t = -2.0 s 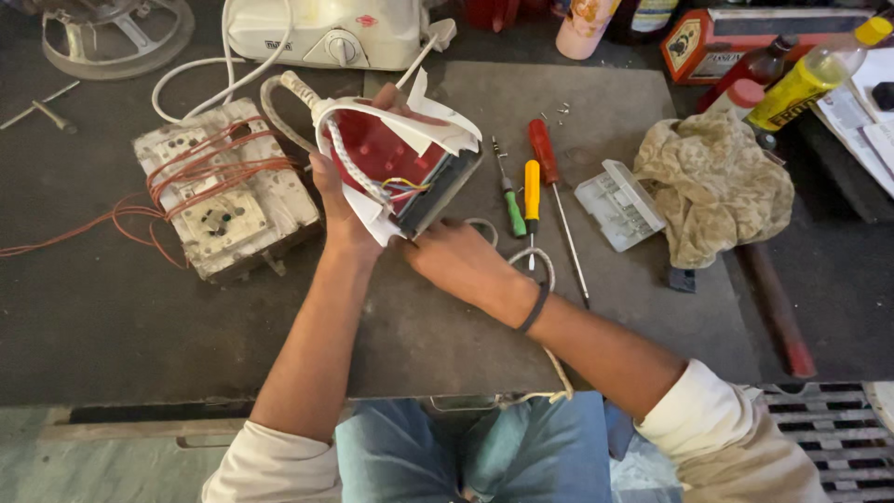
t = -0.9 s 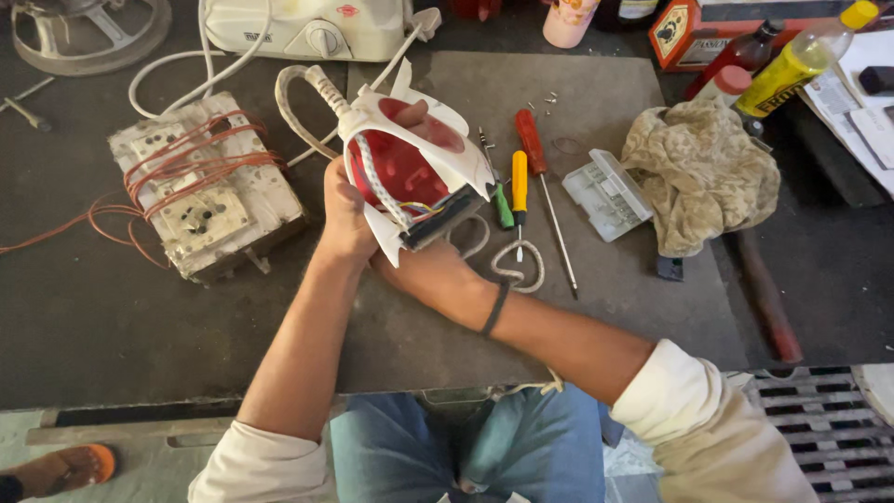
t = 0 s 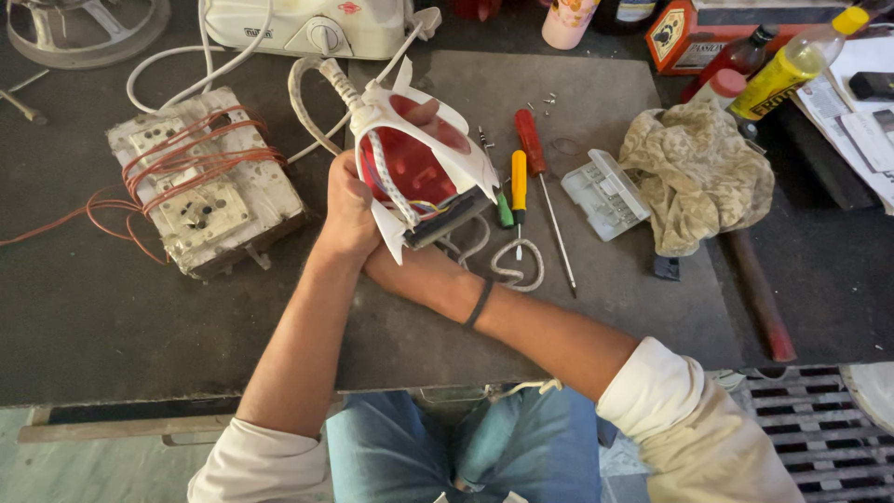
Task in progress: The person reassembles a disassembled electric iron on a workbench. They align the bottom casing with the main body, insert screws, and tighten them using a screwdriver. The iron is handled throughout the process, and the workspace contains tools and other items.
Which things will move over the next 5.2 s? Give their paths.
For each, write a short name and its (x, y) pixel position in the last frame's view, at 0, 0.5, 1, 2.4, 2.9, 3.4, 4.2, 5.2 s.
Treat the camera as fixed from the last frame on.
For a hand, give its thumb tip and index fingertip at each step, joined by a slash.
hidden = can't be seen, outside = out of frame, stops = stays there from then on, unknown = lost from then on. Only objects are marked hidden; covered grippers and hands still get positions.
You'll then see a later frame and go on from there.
white and red electric iron: (422, 165) (393, 160) (415, 159) (422, 165) (420, 164) (397, 163) (395, 165) (412, 171)
small black rubber sleeve: hidden (428, 255) (463, 216) (464, 225) (471, 222) (496, 207) (490, 210) (495, 182)
left hand: (351, 192)/(414, 156) (309, 159)/(372, 93) (341, 180)/(404, 119) (360, 186)/(410, 161) (350, 173)/(406, 140) (331, 153)/(377, 116) (326, 145)/(379, 117) (342, 182)/(379, 167)
right hand: (367, 256)/(361, 247) (422, 262)/(422, 239) (453, 225)/(471, 204) (462, 230)/(475, 207) (472, 224)/(477, 205) (487, 213)/(501, 194) (481, 219)/(493, 195) (489, 194)/(495, 173)

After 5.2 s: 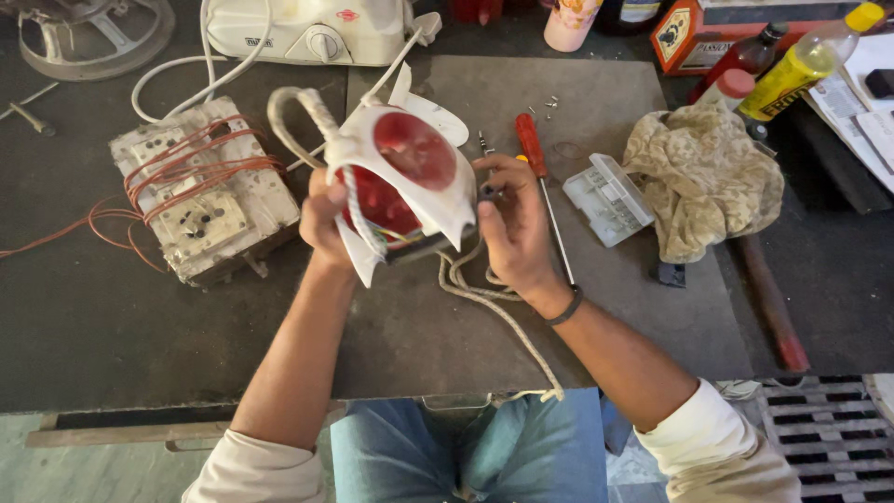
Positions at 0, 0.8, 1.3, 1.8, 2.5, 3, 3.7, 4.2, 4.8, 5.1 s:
white and red electric iron: (404, 182) (418, 214) (421, 225) (424, 229) (422, 223) (387, 172) (360, 167) (344, 166) (332, 167) (334, 163)
small black rubber sleeve: (487, 191) (474, 185) (463, 197) (464, 199) (476, 181) (489, 177) (475, 204) hidden hidden hidden
left hand: (333, 195)/(371, 178) (364, 254)/(400, 236) (374, 276)/(432, 252) (382, 275)/(435, 254) (376, 259)/(430, 233) (292, 171)/(370, 119) (267, 166)/(319, 103) (223, 174)/(289, 144) (213, 158)/(257, 119) (214, 153)/(262, 110)
right hand: (481, 204)/(487, 183) (466, 196)/(471, 179) (456, 206)/(466, 187) (456, 208)/(466, 191) (466, 193)/(473, 175) (483, 198)/(491, 169) (465, 215)/(475, 201) (472, 210)/(478, 194) (483, 192)/(488, 167) (440, 177)/(441, 135)

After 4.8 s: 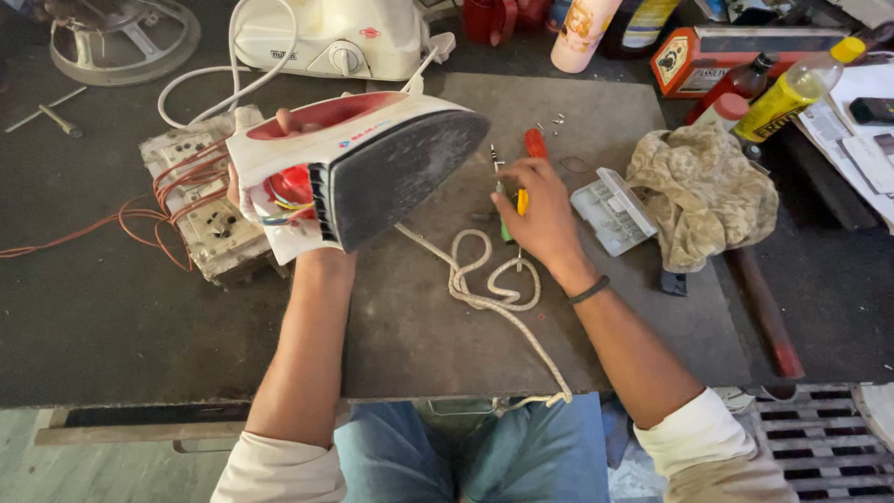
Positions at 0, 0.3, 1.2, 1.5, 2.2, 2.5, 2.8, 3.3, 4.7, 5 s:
white and red electric iron: (356, 168) (359, 164) (341, 155) (340, 158) (356, 171) (401, 180) (410, 182) (424, 186) (444, 181) (444, 178)
white plastic iron end cover: (415, 85) (415, 85) (480, 108) (486, 126) (575, 119) (584, 129) (590, 206) (510, 279) (505, 260) (500, 246)
left hand: (245, 154)/(289, 119) (247, 149)/(295, 111) (233, 154)/(268, 98) (227, 158)/(261, 114) (261, 153)/(313, 118) (320, 165)/(373, 135) (315, 162)/(376, 137) (346, 196)/(408, 196) (421, 273)/(448, 135) (423, 265)/(449, 138)
right hand: (496, 197)/(502, 174) (454, 183)/(456, 143) (496, 137)/(494, 123) (516, 160)/(508, 141) (530, 156)/(540, 136) (558, 178)/(555, 174) (571, 215)/(563, 217) (510, 278)/(494, 270) (533, 250)/(538, 181) (528, 242)/(535, 169)

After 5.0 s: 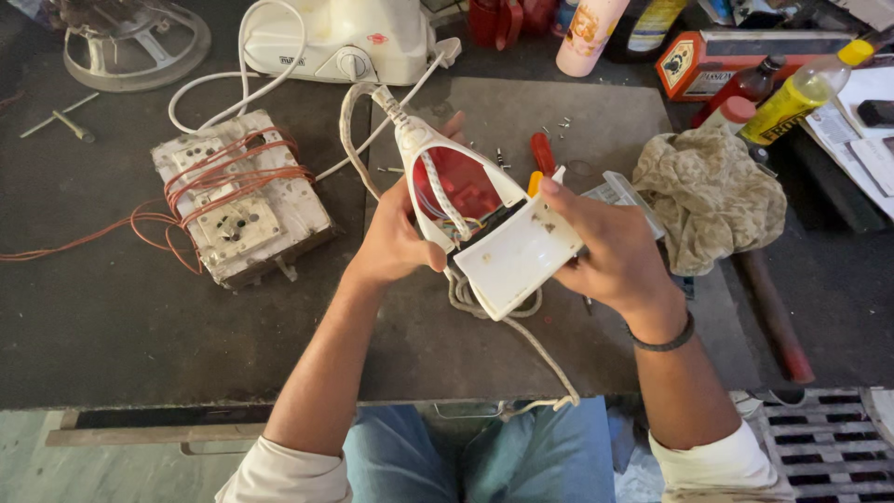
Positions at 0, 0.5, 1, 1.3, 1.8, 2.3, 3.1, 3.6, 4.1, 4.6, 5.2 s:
white and red electric iron: (455, 186) (456, 187) (460, 191) (459, 190) (440, 168) (440, 166) (453, 191) (450, 186) stops
white plastic iron end cover: (517, 254) (494, 260) (567, 224) (604, 209) (503, 227) (490, 229) (571, 236) (546, 240) (548, 245) (534, 246) (504, 238)
left hand: (437, 272)/(460, 146) (452, 280)/(463, 143) (435, 278)/(461, 144) (443, 285)/(458, 137) (450, 287)/(437, 124) (453, 284)/(439, 121) (434, 273)/(441, 132) (437, 273)/(445, 136) (437, 273)/(452, 143) (451, 279)/(450, 136) (469, 278)/(464, 143)
right hand: (537, 248)/(546, 177) (504, 266)/(523, 186) (574, 270)/(579, 188) (637, 246)/(609, 173) (516, 252)/(574, 174) (487, 261)/(562, 178) (592, 226)/(592, 214) (571, 218)/(573, 218) (566, 226)/(571, 224) (583, 229)/(555, 212) (542, 234)/(541, 228)

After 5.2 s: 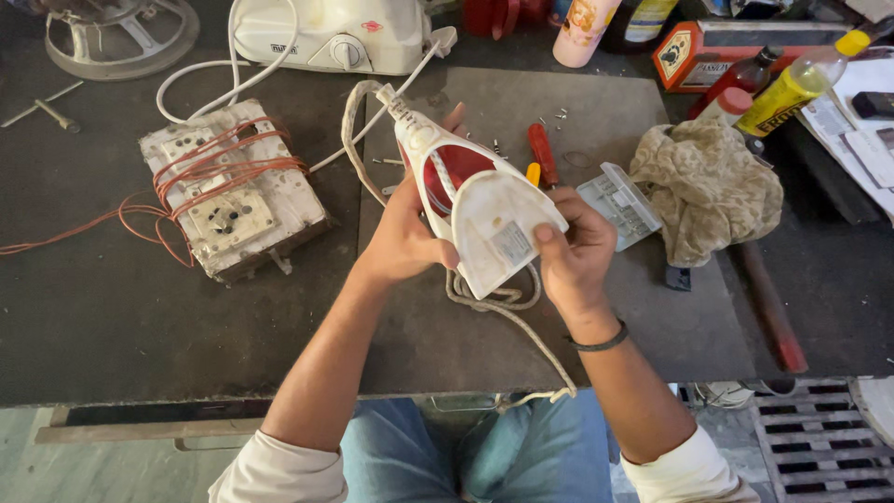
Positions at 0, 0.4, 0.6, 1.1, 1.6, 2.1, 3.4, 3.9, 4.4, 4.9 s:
white and red electric iron: (454, 175) (448, 167) (444, 166) (441, 165) (441, 162) (442, 188) (341, 169) (358, 168) (392, 175) (420, 185)
white plastic iron end cover: (500, 229) (500, 220) (496, 218) (479, 215) (474, 218) (594, 131) (502, 131) stops
left hand: (465, 269)/(461, 132) (463, 249)/(472, 142) (463, 236)/(474, 148) (438, 217)/(475, 150) (412, 240)/(458, 138) (373, 203)/(442, 152) (247, 172)/(288, 111) (285, 175)/(323, 106) (336, 184)/(361, 117) (372, 203)/(409, 188)
right hand: (539, 226)/(538, 219) (539, 218)/(576, 185) (535, 213)/(565, 180) (519, 205)/(541, 186) (435, 309)/(516, 192) (537, 194)/(624, 120) (493, 159)/(502, 127) (476, 192)/(478, 172) (477, 196)/(474, 171) (483, 188)/(473, 165)

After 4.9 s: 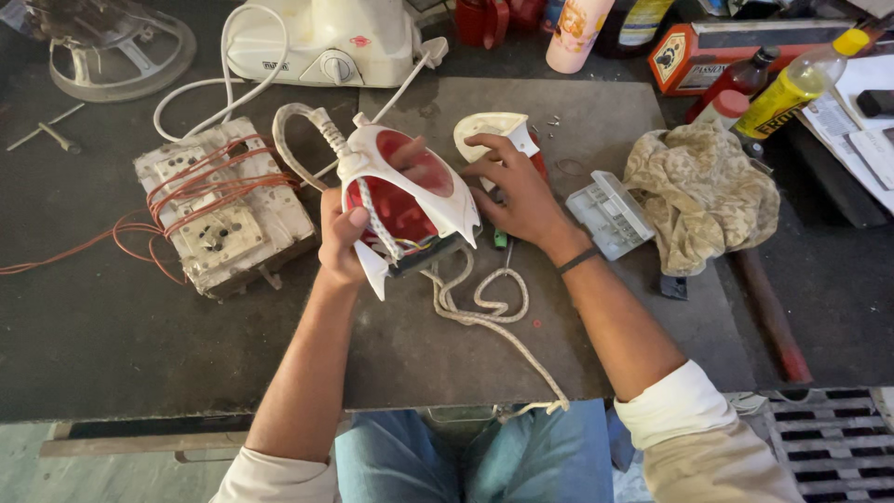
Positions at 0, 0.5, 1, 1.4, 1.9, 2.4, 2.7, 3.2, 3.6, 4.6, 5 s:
white and red electric iron: (405, 200) (411, 203) (429, 210) (440, 231) (439, 232) (423, 256) (422, 246) (439, 212) (418, 185) stops
left hand: (356, 219)/(395, 203) (371, 230)/(403, 214) (395, 247)/(430, 218) (428, 289)/(461, 255) (435, 284)/(466, 250) (339, 277)/(387, 208) (331, 235)/(390, 220) (346, 167)/(401, 160) (338, 158)/(368, 148) (340, 161)/(370, 147) (343, 162)/(373, 143)
right hand: (474, 198)/(462, 176) (477, 191)/(473, 163) (482, 188)/(484, 137) (482, 188)/(485, 138) (461, 193)/(459, 141) (470, 195)/(440, 164) (467, 197)/(451, 168) (484, 174)/(473, 171) (464, 237)/(465, 136) (462, 226)/(445, 183) (461, 234)/(445, 183)

